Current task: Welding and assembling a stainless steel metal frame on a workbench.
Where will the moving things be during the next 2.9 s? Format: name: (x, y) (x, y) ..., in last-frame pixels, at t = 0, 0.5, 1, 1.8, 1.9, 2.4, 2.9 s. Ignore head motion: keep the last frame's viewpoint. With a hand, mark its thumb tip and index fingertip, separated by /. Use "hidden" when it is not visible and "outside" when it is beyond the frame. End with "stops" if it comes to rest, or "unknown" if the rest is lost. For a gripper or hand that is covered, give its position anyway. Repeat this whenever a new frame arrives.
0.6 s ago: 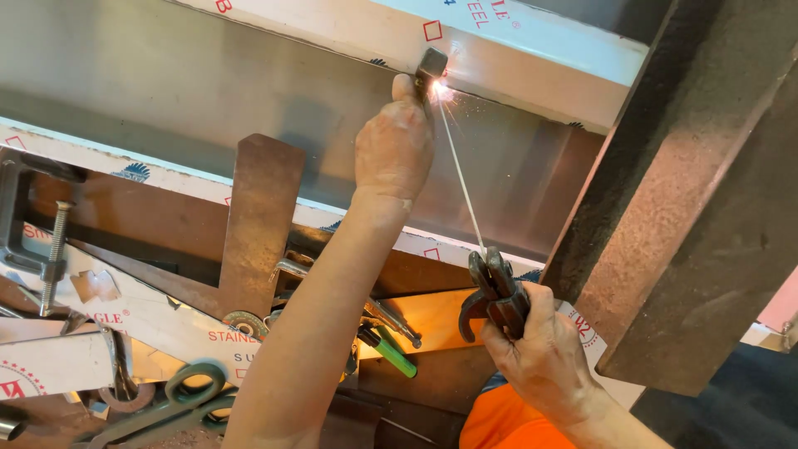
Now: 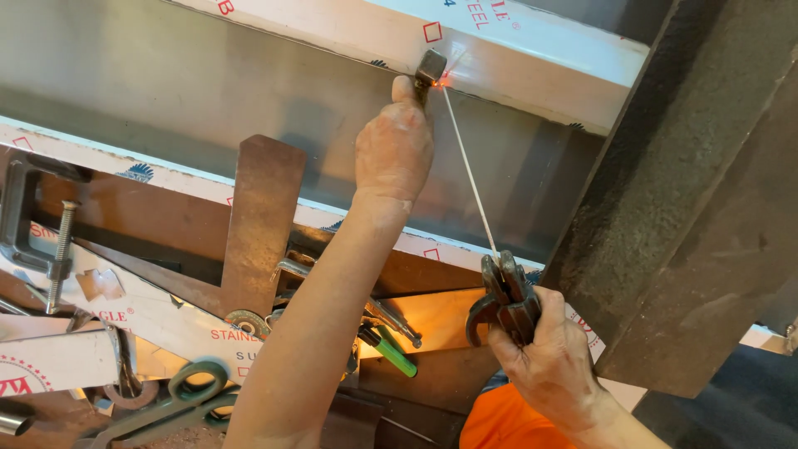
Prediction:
small steel hammer: (429, 72) (431, 77) (432, 78) (402, 81) (400, 83) (387, 74) (398, 82)
black welding electrode holder with rod: (509, 302) (508, 301) (518, 321) (698, 395) (707, 392) (769, 369) outside
left hand: (414, 105)/(403, 103) (415, 107)/(407, 108) (419, 107)/(409, 109) (412, 101)/(388, 101) (411, 99)/(384, 100) (403, 92)/(371, 90) (421, 103)/(391, 93)
right hand: (496, 325)/(525, 293) (492, 327)/(525, 291) (496, 346)/(532, 310) (746, 405)/(737, 390) (775, 391)/(760, 378) (749, 383)/(745, 367) outside

